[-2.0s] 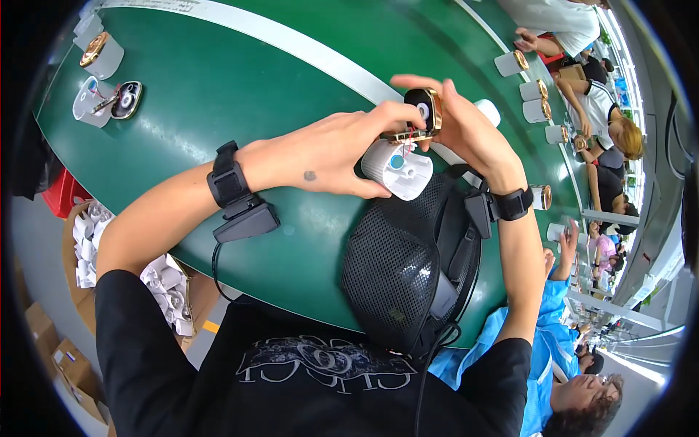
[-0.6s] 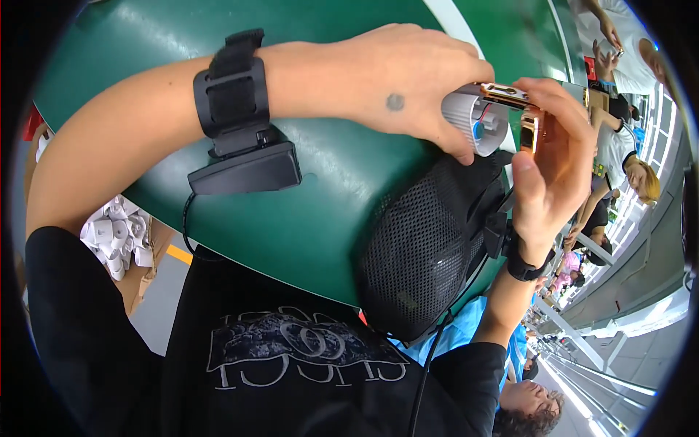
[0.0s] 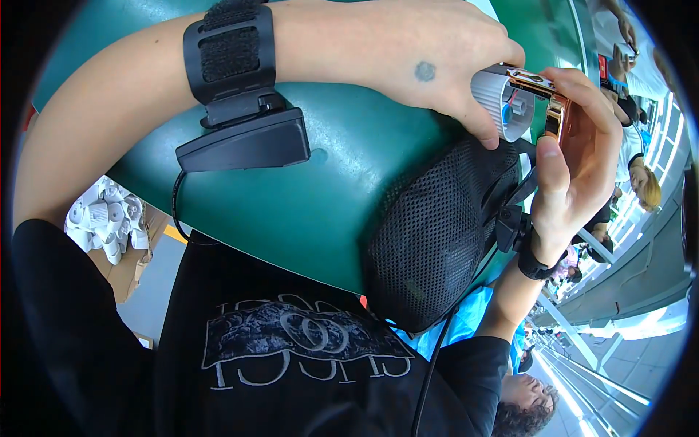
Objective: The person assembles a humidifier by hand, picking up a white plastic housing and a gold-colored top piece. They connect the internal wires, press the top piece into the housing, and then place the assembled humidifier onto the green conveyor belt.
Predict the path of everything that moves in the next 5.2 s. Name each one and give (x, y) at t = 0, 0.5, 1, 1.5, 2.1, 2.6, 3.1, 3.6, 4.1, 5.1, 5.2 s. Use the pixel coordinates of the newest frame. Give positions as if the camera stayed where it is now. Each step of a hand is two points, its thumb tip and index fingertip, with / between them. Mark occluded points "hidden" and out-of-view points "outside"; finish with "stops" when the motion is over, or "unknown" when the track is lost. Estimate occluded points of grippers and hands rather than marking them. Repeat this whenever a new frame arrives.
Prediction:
white ribbed humidifier housing: (502, 104) (502, 110) (494, 106) (492, 110) (539, 113) (582, 96) (564, 65) (612, 111) (612, 111) hidden hidden
gold humidifier top piece: (558, 118) (548, 118) (527, 118) (529, 118) hidden hidden (574, 78) (618, 107) hidden hidden hidden
white ribbed humidifier housing: hidden hidden hidden hidden hidden hidden hidden (471, 95) (477, 85) (493, 84) (495, 84)
gold humidifier top piece: hidden hidden hidden hidden hidden hidden hidden (526, 63) (553, 99) (570, 99) (567, 97)
left hand: (501, 134)/(490, 77) (500, 131)/(475, 75) (488, 127)/(467, 78) (477, 130)/(473, 77) (572, 96)/(500, 94) unknown
right hand: (544, 134)/(567, 79) (532, 131)/(553, 75) (496, 128)/(528, 59) unknown

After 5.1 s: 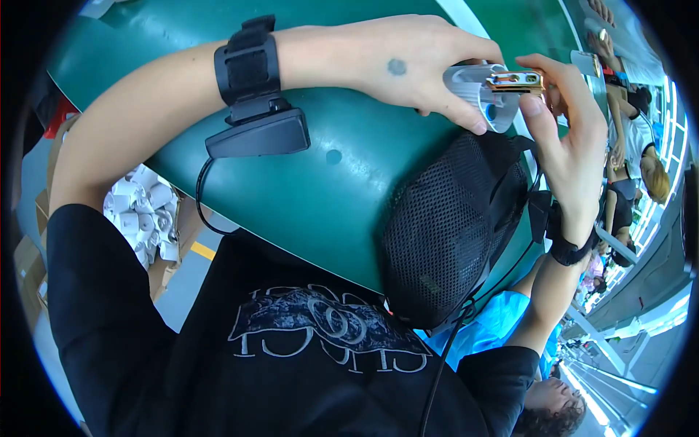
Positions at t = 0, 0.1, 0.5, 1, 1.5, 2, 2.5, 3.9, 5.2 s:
white ribbed humidifier housing: (481, 96) (481, 97) (482, 99) (486, 97) (498, 102) (498, 114) (498, 113) (495, 119) (510, 59)
gold humidifier top piece: (549, 96) (547, 96) (551, 92) (550, 104) (538, 107) (542, 112) (557, 121) (517, 117) hidden
left hand: (487, 121)/(491, 74) (485, 121)/(491, 74) (488, 119)/(479, 76) (482, 114)/(467, 74) (486, 137)/(485, 88) (480, 136)/(476, 94) (479, 132)/(481, 91) (470, 123)/(471, 98) (512, 18)/(508, 76)
right hand: (513, 98)/(523, 65) (524, 95)/(524, 62) (521, 90)/(520, 52) (509, 92)/(519, 54) (495, 99)/(517, 52) (513, 117)/(521, 79) (512, 120)/(532, 91) (464, 126)/(500, 47) (550, 17)/(489, 11)

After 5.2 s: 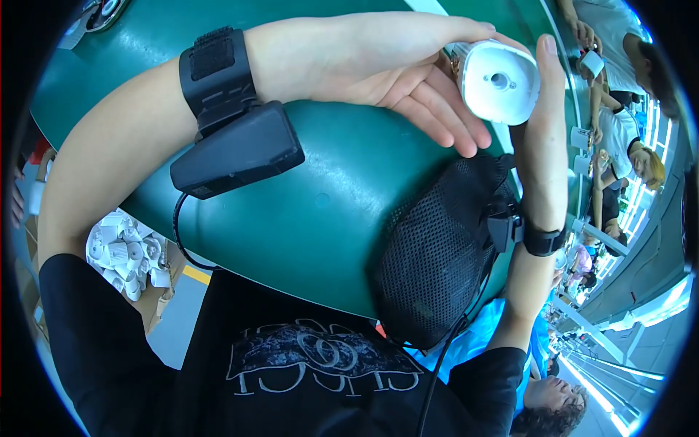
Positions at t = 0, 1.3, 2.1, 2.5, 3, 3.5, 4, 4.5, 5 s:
white ribbed humidifier housing: (497, 81) (460, 91) (524, 102) (526, 63) (523, 87) (587, 139) stops
gold humidifier top piece: hidden (497, 90) (498, 90) (496, 88) (542, 88) (588, 132) stops
white ribbed humidifier housing: hidden hidden hidden hidden hidden hidden outside outside (455, 24)
gold humidifier top piece: (106, 12) (106, 12) (106, 12) (106, 12) (106, 12) (106, 12) outside (577, 96) (597, 109)
left hand: (501, 39)/(494, 97) (454, 112)/(469, 61) (480, 87)/(509, 63) (474, 75)/(489, 61) (444, 8)/outside unknown
right hand: (540, 35)/(474, 28) (537, 62)/(528, 14) (470, 95)/(525, 60) (478, 90)/(524, 63) (526, 91)/(551, 86) (481, 95)/(497, 36) (352, 8)/outside (529, 49)/(499, 31) (583, 72)/(520, 39)

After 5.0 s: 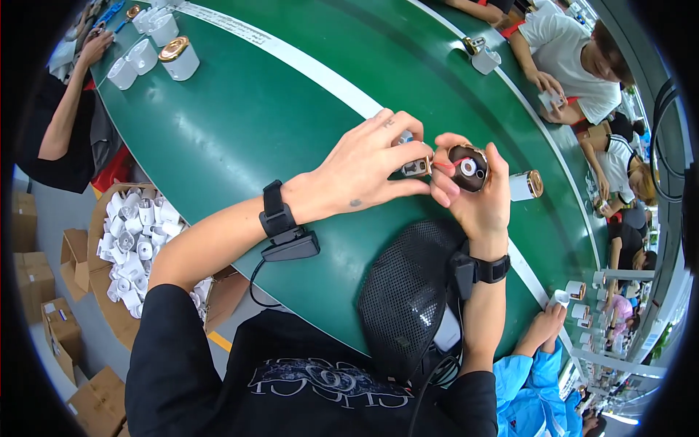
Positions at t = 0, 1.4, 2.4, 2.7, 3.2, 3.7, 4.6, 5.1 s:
white ribbed humidifier housing: (402, 142) (402, 143) (421, 174) (427, 171) (429, 170) (428, 165) (420, 174) (424, 165)
gold humidifier top piece: (467, 168) (408, 176) (339, 151) (337, 147) (342, 141) (372, 128) (373, 179) (369, 184)
left hand: (417, 183)/(435, 149) (405, 164)/(411, 109) (408, 185)/(408, 149) (412, 191)/(414, 147) (417, 174)/(414, 147) (412, 191)/(425, 142) (400, 202)/(420, 158) (401, 192)/(408, 160)
right hand: (496, 140)/(443, 139) (438, 163)/(439, 151) (422, 173)/(433, 153) (429, 176)/(443, 161) (428, 182)/(439, 163) (418, 194)/(426, 166) (433, 196)/(434, 175) (438, 176)/(443, 170)

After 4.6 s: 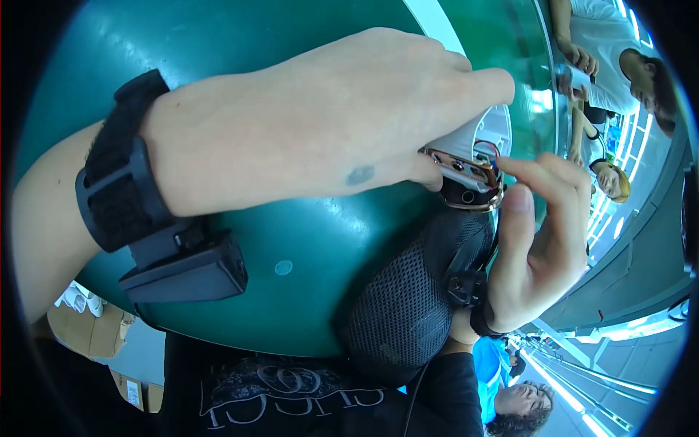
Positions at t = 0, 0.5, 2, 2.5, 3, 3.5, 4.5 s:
white ribbed humidifier housing: (476, 137) (502, 133) (500, 146) (500, 139) (499, 145) stops
gold humidifier top piece: (472, 193) (483, 190) (461, 203) (469, 201) (470, 199) (468, 200) (491, 200)
left hand: (417, 166)/(478, 105) (434, 159)/(457, 100) (429, 157)/(454, 94) (446, 163)/(476, 99) (474, 177)/(510, 109) (452, 177)/(483, 108) (444, 172)/(508, 117)
right hand: (487, 185)/(513, 161) (518, 166)/(532, 163) (485, 172)/(518, 180) (487, 171)/(513, 174) (533, 188)/(544, 190) (517, 179)/(529, 181) (550, 204)/(563, 204)

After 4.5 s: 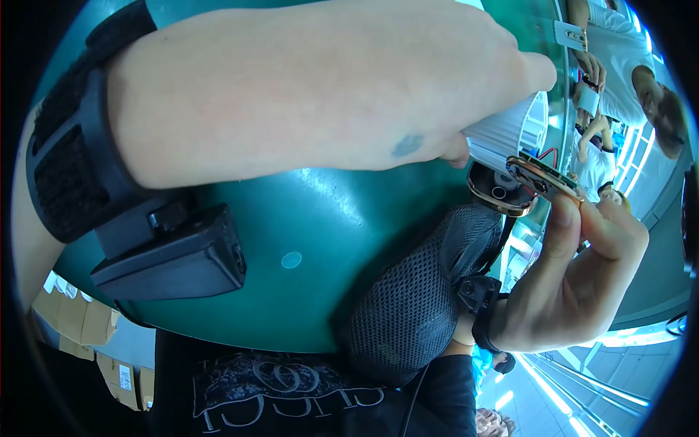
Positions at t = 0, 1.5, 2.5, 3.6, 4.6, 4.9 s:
white ribbed humidifier housing: (507, 133) (516, 137) (467, 142) (427, 199) (418, 217) (424, 214)
gold humidifier top piece: (500, 189) (493, 185) (452, 203) (434, 248) (411, 263) (421, 262)
left hand: (453, 158)/(521, 105) (420, 147)/(462, 101) (447, 175)/(436, 90) (405, 232)/(452, 161) (367, 229)/(427, 182) (376, 229)/(438, 178)
right hand: (562, 196)/(575, 197) (562, 188)/(567, 188) (542, 181)/(537, 163) (486, 201)/(489, 168) (473, 231)/(485, 199) (486, 226)/(496, 193)

